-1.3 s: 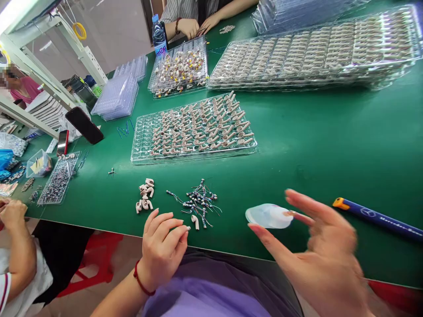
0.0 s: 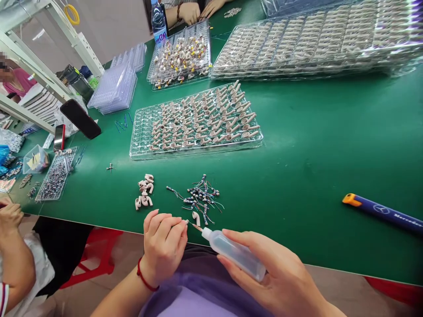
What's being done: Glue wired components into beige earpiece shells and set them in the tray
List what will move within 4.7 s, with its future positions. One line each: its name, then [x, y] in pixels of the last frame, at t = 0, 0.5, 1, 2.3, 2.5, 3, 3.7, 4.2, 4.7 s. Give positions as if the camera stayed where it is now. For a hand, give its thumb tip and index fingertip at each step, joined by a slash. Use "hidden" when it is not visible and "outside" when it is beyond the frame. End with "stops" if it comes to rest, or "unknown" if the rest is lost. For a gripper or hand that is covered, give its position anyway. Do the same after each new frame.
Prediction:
translucent glue squeeze bottle: [234, 254] [254, 236] [269, 218] stops
beige earpiece shell: [186, 222] [187, 223] [205, 265] [205, 254] [205, 254] [205, 254] [209, 256] [165, 194] [142, 128]
left hand: [181, 225]/[188, 225] [181, 226]/[188, 225] [206, 264]/[204, 262] [209, 252]/[211, 259] [209, 252]/[211, 259] [208, 249]/[210, 257] [210, 265]/[206, 260] [161, 198]/[163, 197] [140, 130]/[143, 127]
right hand: [225, 254]/[221, 236] [243, 240]/[243, 220] [264, 243]/[288, 226] [220, 255]/[210, 261] [219, 255]/[210, 262] [218, 252]/[212, 263] [221, 257]/[210, 259] [206, 232]/[200, 225] [201, 228]/[193, 222]

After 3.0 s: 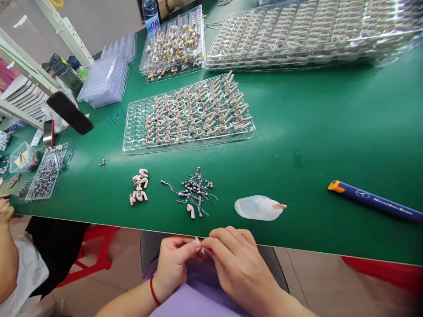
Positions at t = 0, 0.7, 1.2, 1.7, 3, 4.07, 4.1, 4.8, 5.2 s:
beige earpiece shell: [200, 246] [203, 248] [159, 188] [135, 123] hidden hidden hidden hidden hidden
beige earpiece shell: hidden hidden hidden hidden [142, 176] [160, 177] [165, 179] [201, 232] [198, 229]
small dark component with wires: hidden hidden hidden hidden hidden [208, 215] [209, 216] [216, 226] [215, 229]
left hand: [202, 241]/[204, 248] [204, 256]/[200, 251] [155, 193]/[157, 192] [133, 125]/[136, 122] [140, 175]/[145, 175] [160, 180]/[164, 180] [165, 184]/[167, 183] [206, 237]/[202, 232] [205, 237]/[199, 231]
right hand: [211, 243]/[206, 254] [215, 248]/[204, 251] [200, 224]/[194, 218] [195, 221]/[187, 215] [217, 220]/[204, 218] [222, 221]/[212, 217] [222, 221]/[213, 218] [230, 230]/[223, 229] [231, 234]/[222, 234]

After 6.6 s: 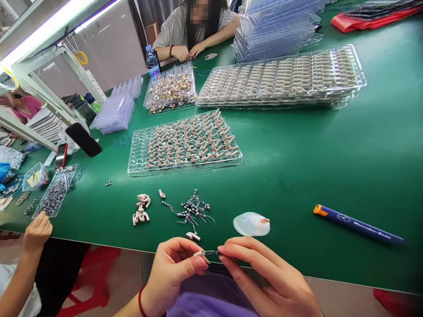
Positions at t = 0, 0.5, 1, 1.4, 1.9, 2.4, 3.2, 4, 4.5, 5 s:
beige earpiece shell: [201, 255] [203, 255] [205, 258] [208, 261] [211, 263] [214, 264] [213, 265] [219, 273] [220, 274] [204, 255]
small dark component with wires: [215, 253] [213, 254] [211, 257] [213, 262] [216, 263] [220, 262] [218, 259] [221, 272] hidden hidden
left hand: [205, 260]/[200, 254] [209, 262]/[206, 256] [211, 266]/[208, 259] [208, 260]/[211, 265] [207, 259]/[211, 269] [214, 264]/[215, 272] [213, 259]/[220, 272] [220, 275]/[219, 283] [221, 276]/[221, 286] [205, 250]/[208, 254]
right hand: [230, 257]/[220, 253] [228, 260]/[215, 257] [230, 262]/[215, 259] [230, 264]/[217, 268] [235, 267]/[216, 270] [230, 264]/[228, 271] [219, 257]/[215, 260] [224, 271]/[217, 273] [225, 271]/[217, 273] [215, 271]/[214, 264]

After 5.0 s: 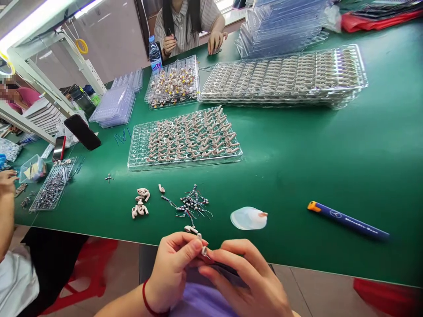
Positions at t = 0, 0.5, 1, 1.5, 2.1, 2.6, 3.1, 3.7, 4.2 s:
translucent glue squeeze bottle: [249, 218] [249, 218] [244, 240] [230, 269] [229, 269] [237, 267] [250, 217] [249, 213] [249, 213]
beige earpiece shell: [202, 247] [193, 242] [182, 230] [185, 237] [185, 237] [185, 238] [200, 268] [202, 263] [203, 262]
left hand: [203, 242]/[205, 245] [194, 241]/[196, 244] [179, 233]/[183, 229] [181, 242]/[185, 237] [182, 243]/[185, 237] [182, 242]/[185, 236] [199, 263]/[202, 267] [205, 260]/[208, 269] [206, 257]/[208, 264]
right hand: [212, 261]/[211, 255] [238, 249]/[258, 240] [234, 246]/[233, 219] [224, 271]/[221, 251] [224, 272]/[220, 251] [231, 269]/[228, 249] [238, 222]/[249, 206] [213, 263]/[205, 265] [213, 261]/[205, 265]

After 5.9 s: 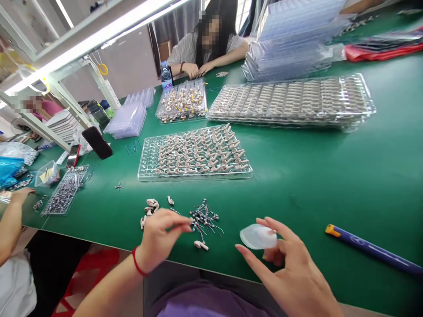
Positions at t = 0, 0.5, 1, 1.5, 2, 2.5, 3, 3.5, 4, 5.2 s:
beige earpiece shell: [192, 225] [159, 140] hidden hidden hidden hidden hidden hidden hidden hidden
beige earpiece shell: [171, 201] [171, 201] [171, 201] [171, 201] [176, 199] [180, 210] [184, 225] [190, 247] [206, 255] [215, 264]
small dark component with wires: hidden hidden hidden hidden [217, 231] [223, 254] [221, 262] [230, 256] [229, 260] [222, 264]
left hand: [187, 225]/[191, 224] [160, 141]/[160, 138] [161, 148]/[163, 148] [163, 204]/[165, 196] [176, 202]/[179, 200] [211, 256]/[213, 250] [220, 265]/[222, 261] [202, 255]/[197, 241] [206, 251]/[206, 254] [215, 262]/[213, 269]

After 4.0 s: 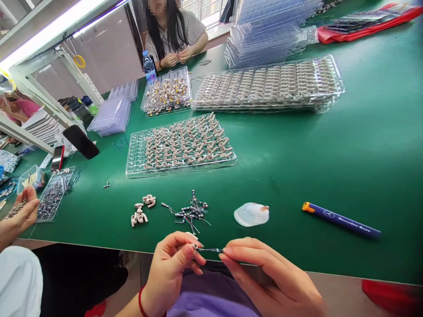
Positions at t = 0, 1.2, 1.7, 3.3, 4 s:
translucent glue squeeze bottle: [252, 214] [252, 214] [252, 214] [255, 215] [226, 270]
beige earpiece shell: [194, 249] [204, 256] [210, 265] [183, 241] [181, 240]
small dark component with wires: [215, 251] [211, 255] [213, 265] hidden hidden
left hand: [194, 245]/[195, 247] [204, 254]/[203, 261] [212, 267]/[209, 269] [176, 243]/[183, 241] [176, 243]/[181, 242]
right hand: [229, 257]/[226, 259] [219, 258]/[212, 256] [215, 262]/[210, 267] [241, 223]/[253, 200] [223, 273]/[214, 252]

